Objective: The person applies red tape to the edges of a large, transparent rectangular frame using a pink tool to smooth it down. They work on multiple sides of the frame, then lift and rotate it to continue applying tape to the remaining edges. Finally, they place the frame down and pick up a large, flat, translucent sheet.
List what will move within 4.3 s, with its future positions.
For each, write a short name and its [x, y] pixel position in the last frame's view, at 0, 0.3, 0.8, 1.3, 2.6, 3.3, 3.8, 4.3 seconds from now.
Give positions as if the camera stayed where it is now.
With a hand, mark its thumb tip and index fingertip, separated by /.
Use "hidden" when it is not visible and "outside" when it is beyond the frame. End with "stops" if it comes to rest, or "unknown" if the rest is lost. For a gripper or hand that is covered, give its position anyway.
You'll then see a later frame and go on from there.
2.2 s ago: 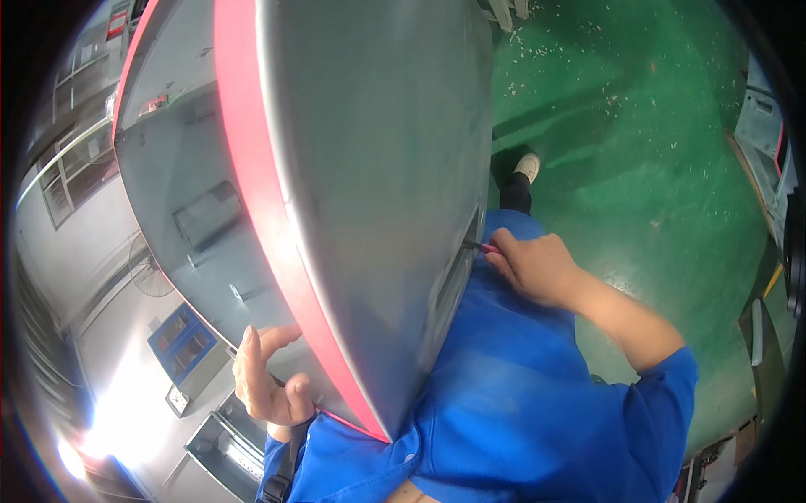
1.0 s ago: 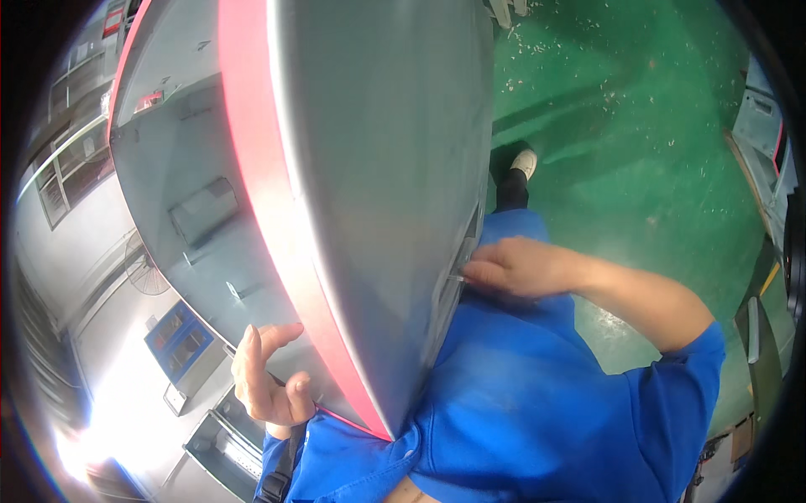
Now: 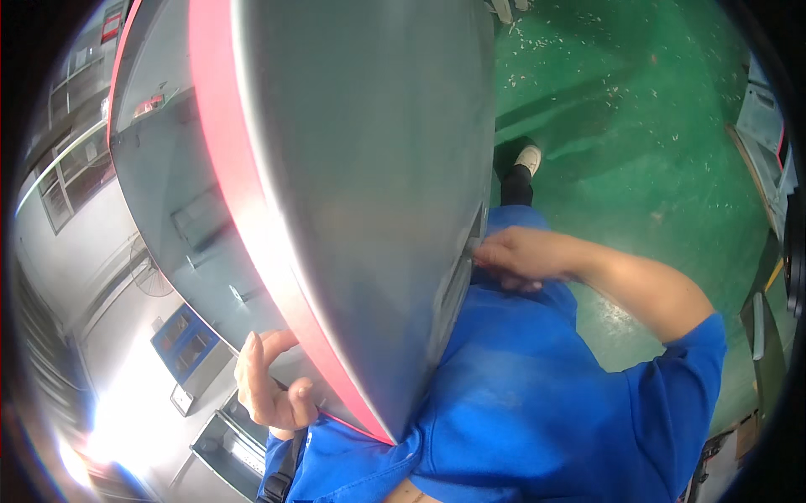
right hand: [477, 254]/[486, 278] [476, 245]/[484, 268] [478, 253]/[492, 275] [475, 247]/[488, 269] [477, 251]/[490, 277] [482, 260]/[492, 255] [488, 273]/[495, 268] [487, 267]/[496, 262]

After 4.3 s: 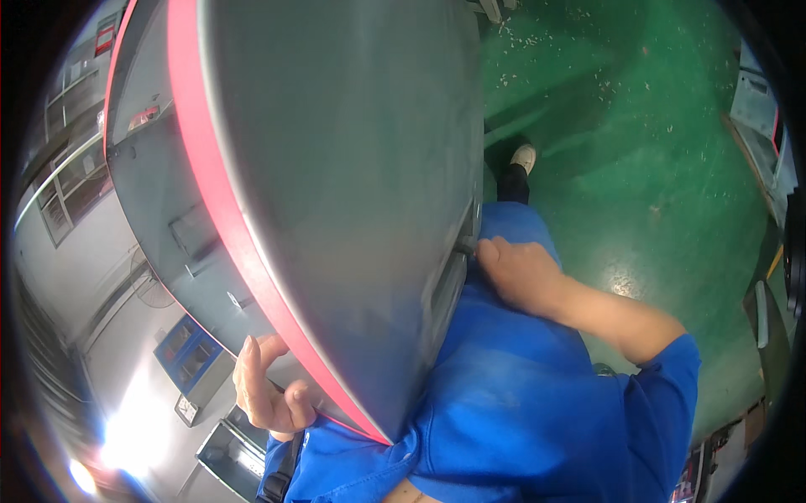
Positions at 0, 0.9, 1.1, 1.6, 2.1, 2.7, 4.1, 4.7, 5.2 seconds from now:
pink utility knife: [470, 249] [471, 238] [477, 241] [486, 231] [468, 240] [466, 242] [462, 253] stops
right hand: [482, 267]/[491, 261] [493, 262]/[493, 255] [485, 254]/[494, 248] [467, 237]/[476, 250] [474, 251]/[484, 254] [474, 242]/[488, 268] [467, 247]/[494, 275] stops

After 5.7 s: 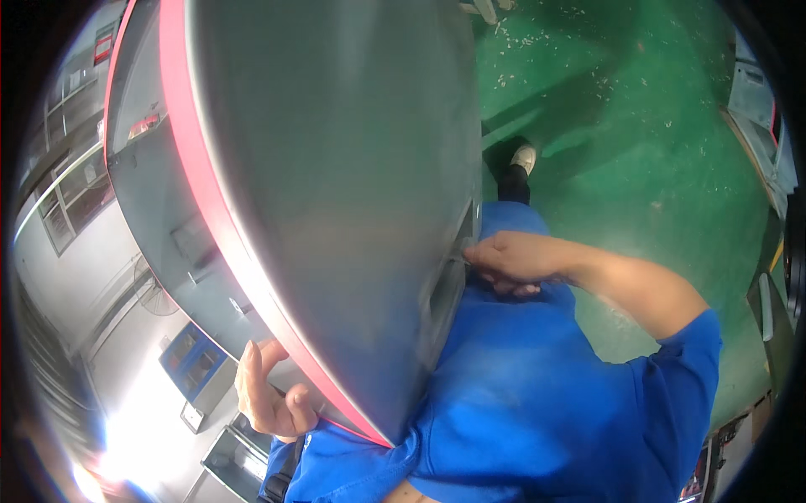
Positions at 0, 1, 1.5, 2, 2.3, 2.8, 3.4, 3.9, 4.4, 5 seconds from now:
gray metal box with red-taped rim: [305, 189] [308, 188] [305, 190] [304, 186] [304, 187] [305, 190] [308, 190] [313, 184] [309, 181] [314, 173]
pink utility knife: [460, 257] [462, 259] [463, 256] [458, 260] [455, 259] [452, 270] [453, 279] [484, 235] [485, 232] [459, 248]
left hand: [297, 384]/[240, 334] [301, 387]/[244, 337] [301, 389]/[241, 340] [298, 385]/[242, 335] [299, 385]/[241, 338] [299, 386]/[242, 338] [299, 390]/[242, 341] [301, 389]/[243, 339] [286, 380]/[233, 327] [268, 360]/[231, 313]
right hand: [466, 252]/[496, 277] [467, 256]/[496, 285] [464, 258]/[501, 285] [460, 251]/[493, 279] [462, 249]/[491, 277] [456, 262]/[490, 291] [458, 263]/[489, 292] [459, 247]/[474, 252] [484, 247]/[491, 233] [485, 268]/[484, 258]

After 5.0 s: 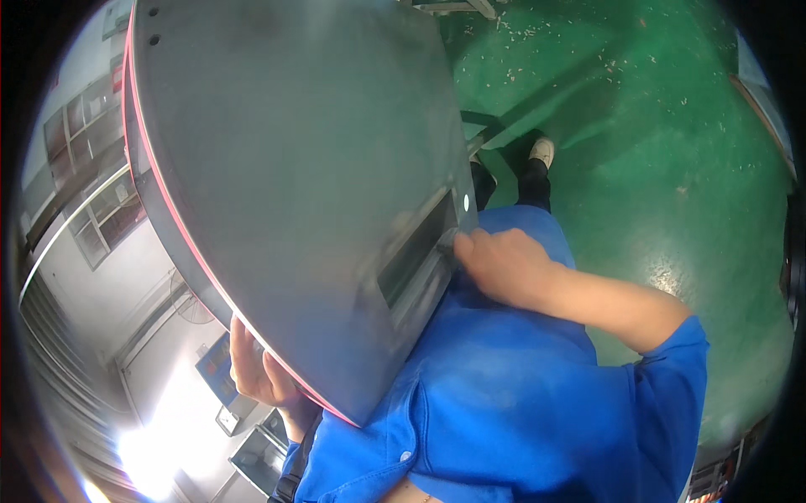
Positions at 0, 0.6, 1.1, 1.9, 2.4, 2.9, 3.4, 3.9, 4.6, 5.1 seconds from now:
gray metal box with red-taped rim: [302, 182] [292, 186] [278, 190] [299, 185] [304, 192] [300, 194] [296, 194] [304, 183] [294, 177] [287, 193]
pink utility knife: [451, 244] [464, 261] [469, 271] [432, 328] [423, 298] [405, 323] [408, 318] [398, 298] [428, 343] [420, 313]
left hand: [262, 344]/[236, 305] [239, 341]/[243, 314] [232, 355]/[235, 328] [245, 341]/[245, 310] [254, 380]/[221, 300] [298, 392]/[290, 314] [301, 393]/[296, 314] [286, 399]/[284, 327] [291, 411]/[295, 352] [311, 402]/[323, 356]
right hand: [478, 263]/[476, 253] [464, 266]/[451, 245] [469, 267]/[451, 247] [414, 342]/[405, 319] [427, 308]/[434, 323] [411, 338]/[428, 353] [415, 331]/[435, 340] [400, 298]/[410, 326] [395, 313]/[418, 352] [392, 285]/[411, 328]

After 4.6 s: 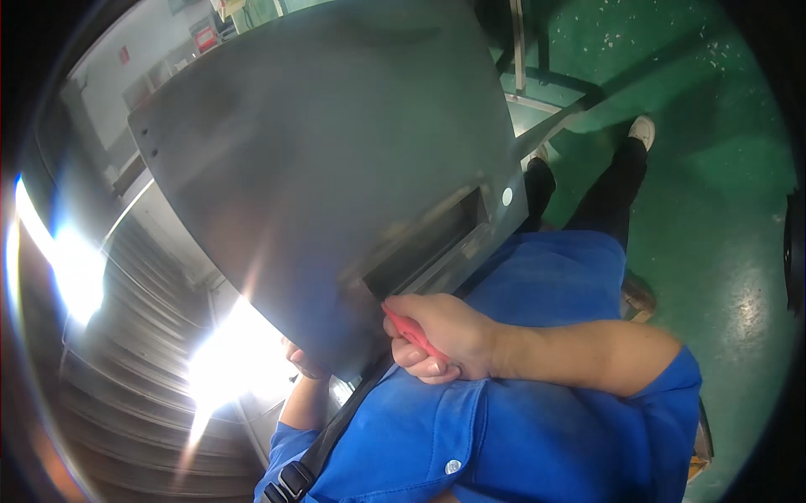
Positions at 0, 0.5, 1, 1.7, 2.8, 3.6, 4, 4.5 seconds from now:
gray metal box with red-taped rim: [334, 170] [319, 190] [307, 198] [309, 196] [313, 213] [320, 204] [318, 212] [305, 215]
pink utility knife: [411, 331] [402, 306] [421, 315] [422, 317] [418, 324] [414, 315] [402, 295] [402, 292]
left hand: [303, 352]/[325, 309] [315, 350]/[345, 315] [320, 343]/[346, 314] [318, 345]/[348, 318] [314, 349]/[347, 316] [316, 344]/[346, 312] stops
right hand: [392, 299]/[398, 335] [392, 276]/[385, 319] [405, 283]/[401, 322] [401, 296]/[416, 321] [406, 289]/[400, 328] [394, 287]/[409, 324] [389, 291]/[392, 303] [385, 303]/[388, 286]

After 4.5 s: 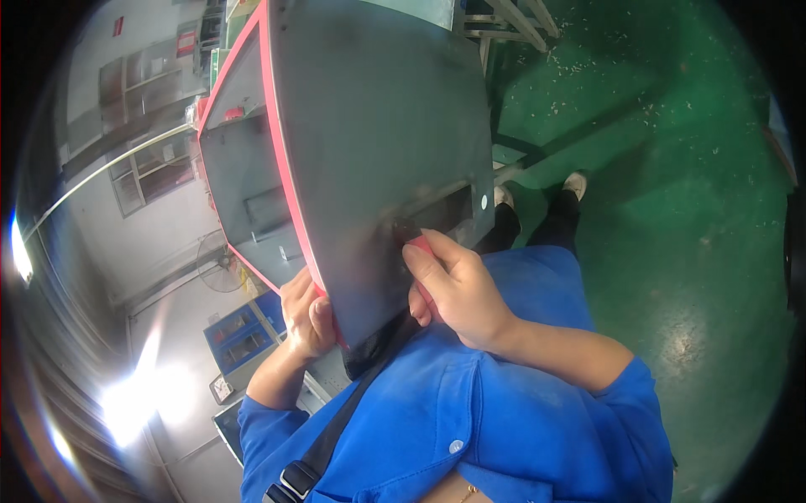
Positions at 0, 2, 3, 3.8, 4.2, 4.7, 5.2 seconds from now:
gray metal box with red-taped rim: [338, 163] [265, 229] [276, 223] [286, 208] [279, 215] [281, 211] [267, 233]
pink utility knife: [419, 248] [425, 214] [436, 210] [477, 215] [451, 206] [479, 204] [482, 218]
left hand: [323, 300]/[341, 280] [357, 271]/[352, 283] [361, 278]/[367, 265] [322, 266]/[320, 229] [316, 261]/[314, 230] [316, 258]/[310, 229] [313, 258]/[306, 229]
right hand: [409, 251]/[397, 251] [447, 218]/[426, 195] [436, 215]/[422, 201] [460, 205]/[457, 195] [438, 202]/[438, 196] [460, 213]/[452, 190] [462, 226]/[453, 204]

